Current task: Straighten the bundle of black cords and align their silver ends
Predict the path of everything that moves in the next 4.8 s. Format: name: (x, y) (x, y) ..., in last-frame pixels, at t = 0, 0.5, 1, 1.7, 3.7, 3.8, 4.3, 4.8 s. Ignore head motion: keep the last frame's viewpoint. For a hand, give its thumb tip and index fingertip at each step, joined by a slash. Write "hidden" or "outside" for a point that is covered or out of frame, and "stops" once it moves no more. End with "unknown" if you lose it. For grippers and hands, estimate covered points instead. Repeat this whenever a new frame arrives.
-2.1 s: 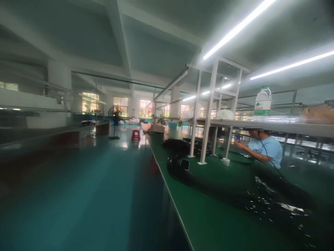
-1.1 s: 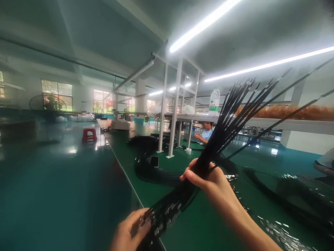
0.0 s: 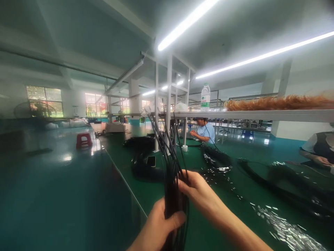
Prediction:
bundle of black cords with silver ends: (175, 202) (180, 211) (189, 212) (193, 215) (201, 204) (201, 207) (204, 206) (199, 215)
left hand: (184, 212)/(182, 202) (171, 196)/(173, 194) (180, 205)/(183, 211) (176, 215)/(168, 220) unknown
right hand: (176, 180)/(179, 189) (189, 180)/(191, 182) (188, 183)/(188, 180) (193, 198)/(195, 186) (211, 166)/(207, 167) (211, 168)/(208, 169) (216, 164)/(216, 165) (212, 173)/(210, 173)

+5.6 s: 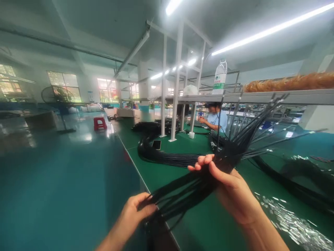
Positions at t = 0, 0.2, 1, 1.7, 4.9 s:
bundle of black cords with silver ends: (185, 192) (185, 201) (153, 175) (149, 192) (251, 249)
left hand: (162, 213)/(160, 214) outside (159, 191)/(159, 190) (154, 186)/(155, 170) unknown
right hand: (211, 162)/(207, 163) (186, 157)/(183, 161) (163, 190)/(179, 161) (159, 214)/(162, 220) unknown

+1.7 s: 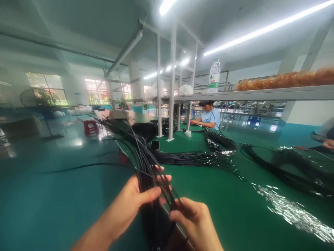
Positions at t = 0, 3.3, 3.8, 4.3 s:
bundle of black cords with silver ends: (152, 192) (252, 233) (249, 231) (245, 229)

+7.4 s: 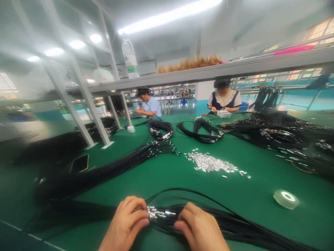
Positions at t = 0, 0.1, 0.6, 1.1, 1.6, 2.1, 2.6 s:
bundle of black cords with silver ends: (167, 216) (170, 216) (177, 217) (171, 217) (171, 217) (177, 233) outside
left hand: (149, 217)/(150, 218) (157, 214)/(159, 217) (171, 218)/(174, 219) (158, 208)/(162, 214) (157, 213)/(160, 213) (161, 250)/(168, 229) outside/(191, 230)
right hand: (183, 221)/(182, 225) (194, 216)/(189, 220) (189, 219)/(184, 221) (187, 208)/(181, 215) (187, 210)/(183, 216) (196, 242)/(186, 225) (199, 240)/(195, 218)

